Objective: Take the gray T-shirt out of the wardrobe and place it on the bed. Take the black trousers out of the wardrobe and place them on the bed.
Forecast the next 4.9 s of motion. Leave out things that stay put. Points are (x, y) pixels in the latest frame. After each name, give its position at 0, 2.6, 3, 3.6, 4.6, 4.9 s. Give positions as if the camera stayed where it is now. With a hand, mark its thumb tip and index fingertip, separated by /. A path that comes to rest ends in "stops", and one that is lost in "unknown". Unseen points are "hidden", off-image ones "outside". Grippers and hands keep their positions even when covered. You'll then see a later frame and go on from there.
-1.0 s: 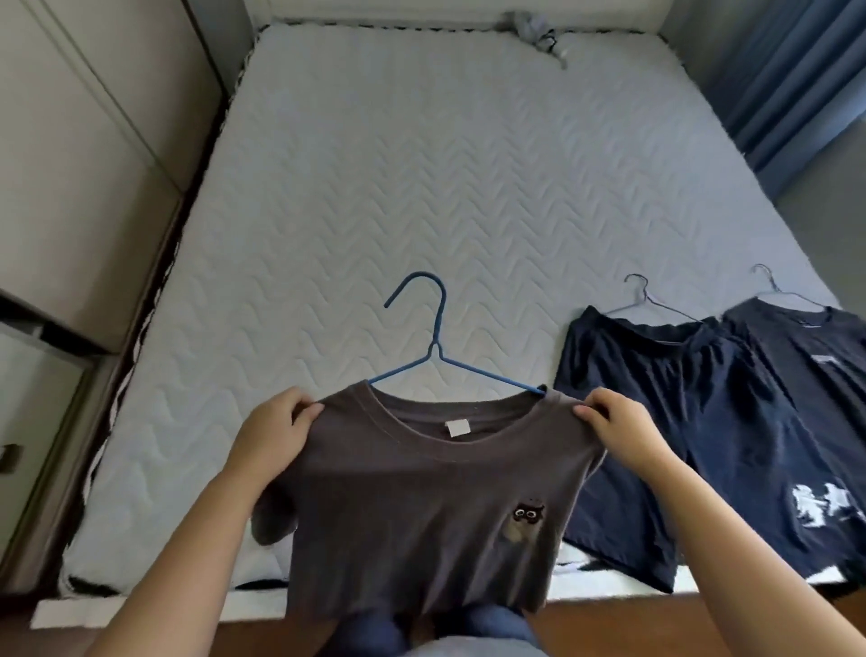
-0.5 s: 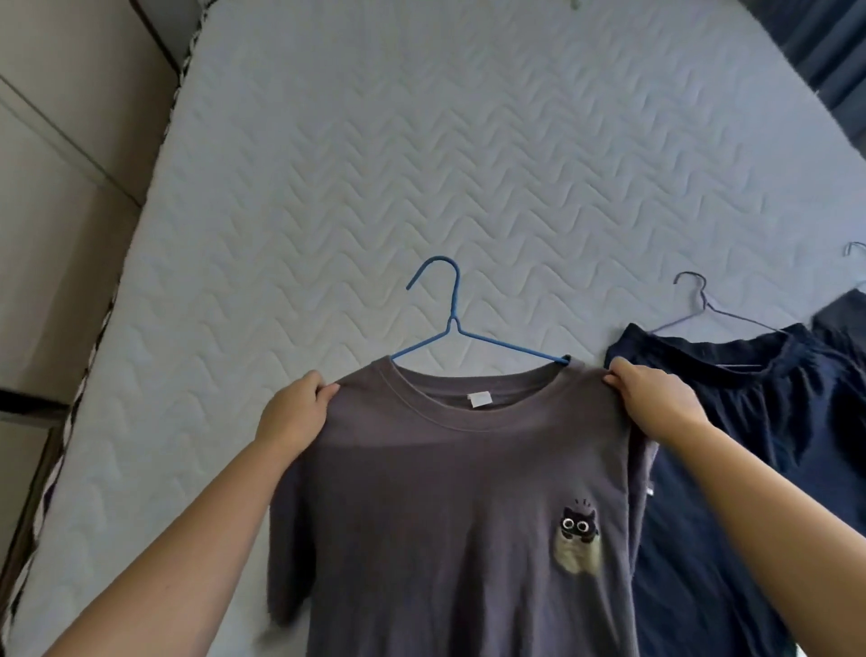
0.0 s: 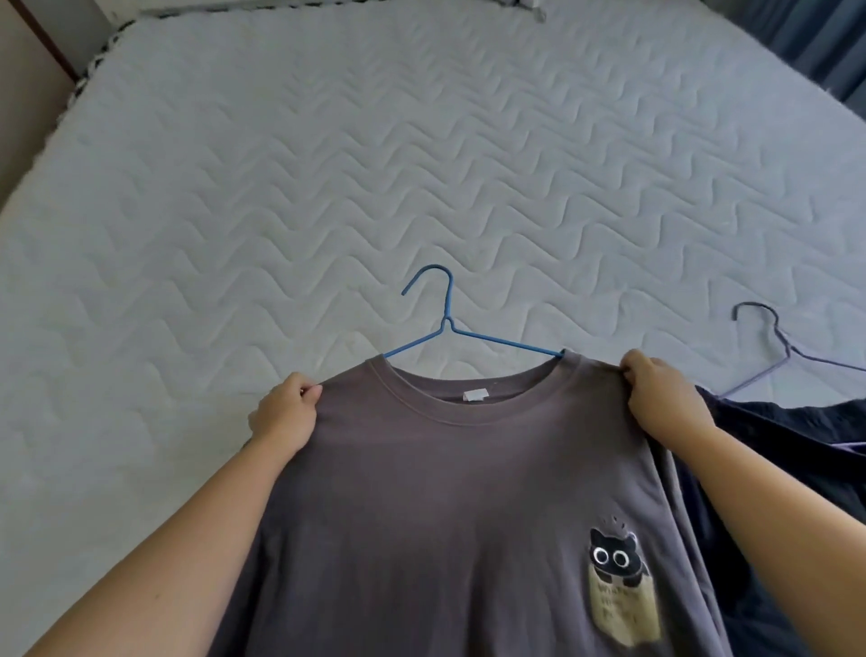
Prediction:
gray T-shirt on blue hanger: (467, 569) (421, 638) stops

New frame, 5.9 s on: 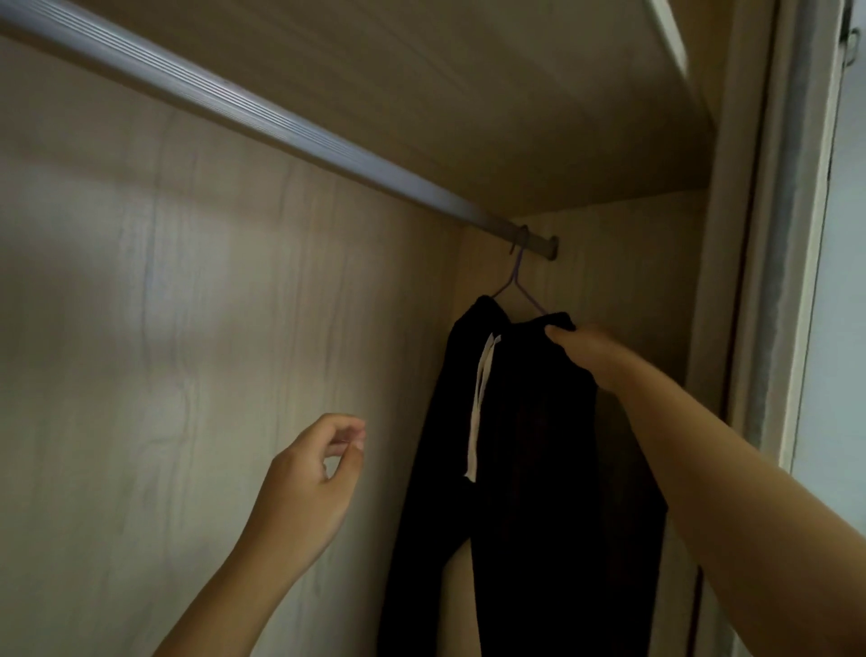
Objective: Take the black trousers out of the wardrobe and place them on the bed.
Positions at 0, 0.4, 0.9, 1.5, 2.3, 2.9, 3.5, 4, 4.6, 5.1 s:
black drawstring trousers on purple hanger: (507, 501) (503, 493) (486, 545) outside outside hidden hidden hidden hidden hidden
left hand: (361, 436)/(378, 429) (367, 430)/(383, 423) (354, 455)/(362, 424) (343, 514)/(333, 495) outside unknown
right hand: (544, 324)/(556, 337) (562, 296)/(569, 309) (585, 365)/(573, 373) outside unknown

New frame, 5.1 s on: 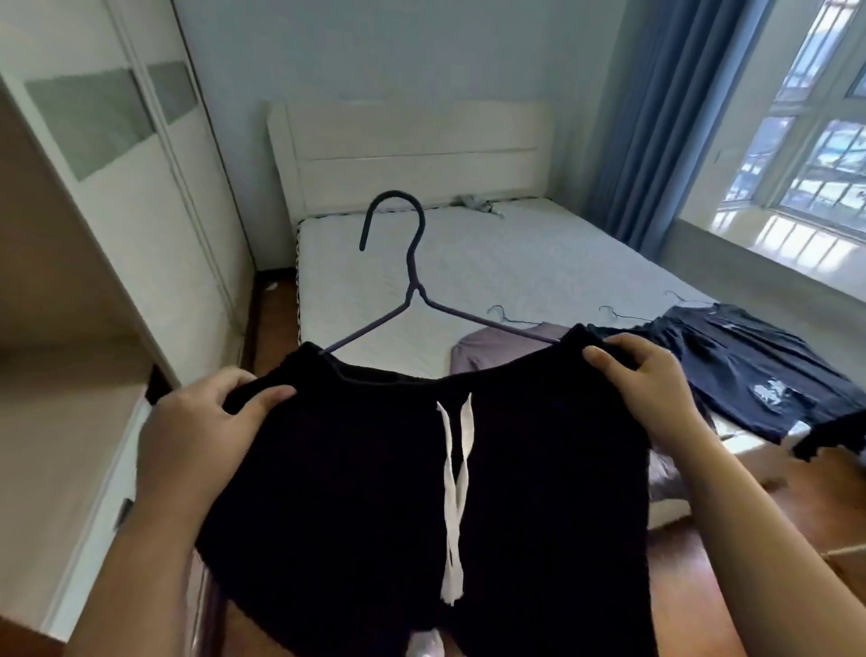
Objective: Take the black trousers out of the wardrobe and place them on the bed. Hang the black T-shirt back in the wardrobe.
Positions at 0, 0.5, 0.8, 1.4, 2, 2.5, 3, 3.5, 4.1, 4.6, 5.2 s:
black drawstring trousers on purple hanger: (433, 528) (402, 379) (411, 372) (403, 411) (403, 435) (406, 436) (406, 436) (406, 436) (406, 436) (406, 436) hidden
left hand: (293, 380)/(275, 395) (321, 251)/(313, 263) (341, 257)/(334, 267) (348, 319)/(342, 326) (350, 353)/(345, 359) (361, 368)/(361, 367) (400, 403)/(404, 403) (430, 435)/(435, 435) (557, 481)/(565, 486) (737, 486)/(742, 488) (757, 402)/(765, 406)
right hand: (582, 347)/(585, 349) (480, 231)/(483, 234) (461, 238)/(465, 244) (443, 313)/(444, 314) (436, 338)/(442, 342) (454, 368)/(460, 362) (497, 426)/(505, 426) (587, 493)/(592, 497) outside outside outside

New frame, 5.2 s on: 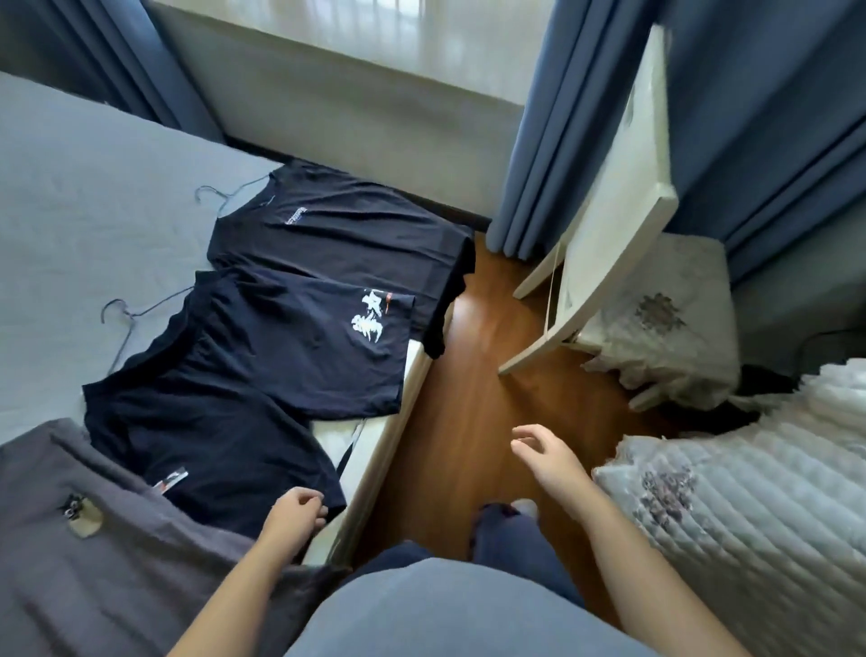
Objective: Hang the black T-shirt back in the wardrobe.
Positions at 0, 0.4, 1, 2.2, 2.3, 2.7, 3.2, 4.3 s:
black Li-Ning T-shirt on blue hanger: (352, 241) (352, 241) (352, 241) (332, 263) (331, 263) (343, 237) (392, 172) outside
left hand: (311, 504)/(324, 504) (399, 351)/(408, 348) (335, 284)/(339, 277) (210, 244)/(206, 252) (211, 245)/(210, 253) (234, 199)/(241, 206) (298, 86)/(302, 91) unknown
right hand: (513, 443)/(509, 435) (561, 305)/(557, 308) (448, 188)/(443, 192) (293, 162)/(295, 164) (293, 163)/(298, 167) (330, 125)/(332, 129) (430, 35)/(429, 40) outside

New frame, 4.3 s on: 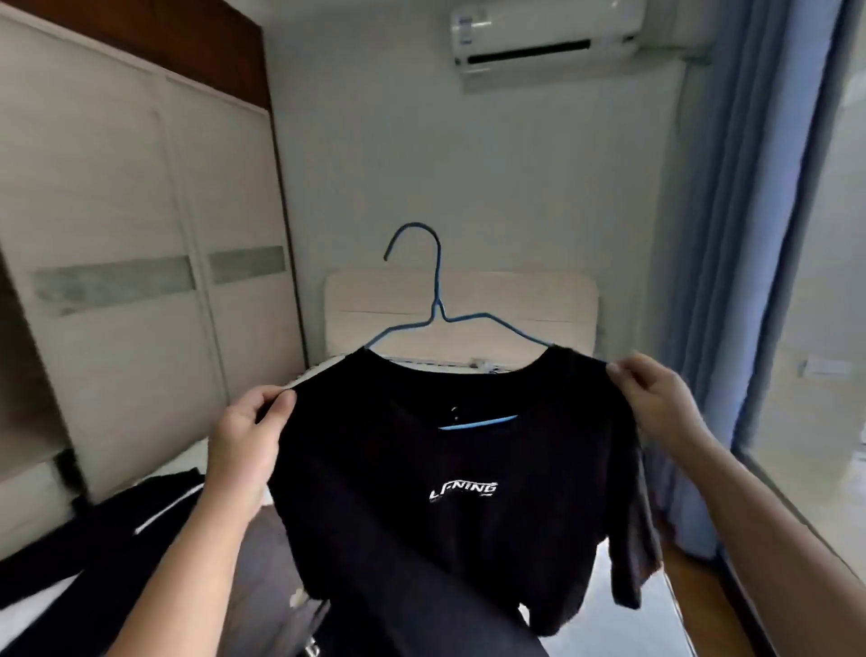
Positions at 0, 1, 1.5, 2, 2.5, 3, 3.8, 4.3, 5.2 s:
black Li-Ning T-shirt on blue hanger: (453, 522) outside outside outside outside outside outside outside outside
right hand: (606, 365)/(612, 383) outside outside outside outside outside outside outside outside

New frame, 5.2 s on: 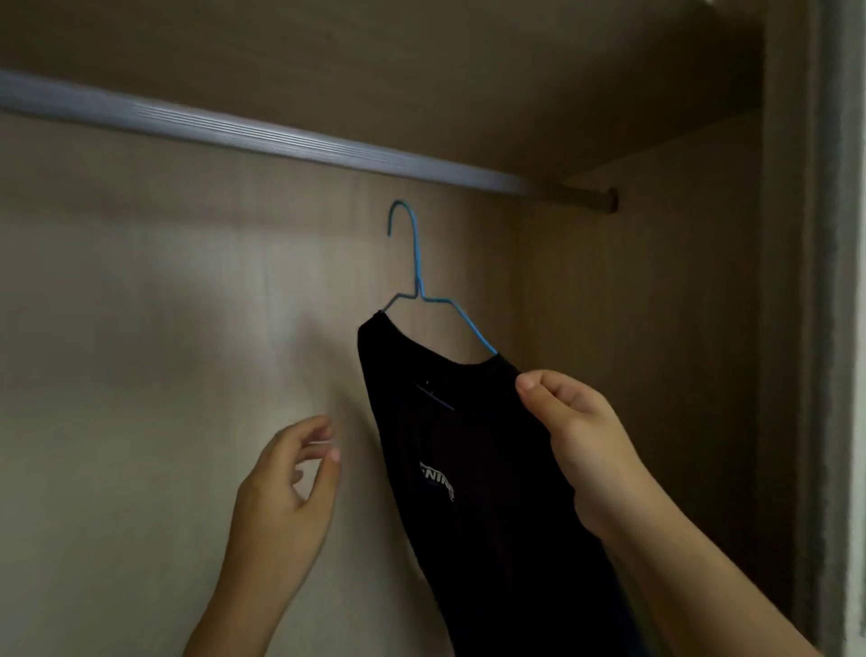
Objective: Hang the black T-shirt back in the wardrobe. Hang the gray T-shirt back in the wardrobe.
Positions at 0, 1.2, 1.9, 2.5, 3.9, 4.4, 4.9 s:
black Li-Ning T-shirt on blue hanger: (501, 522) outside outside outside hidden hidden hidden
right hand: (514, 374)/(492, 402) outside outside outside unknown

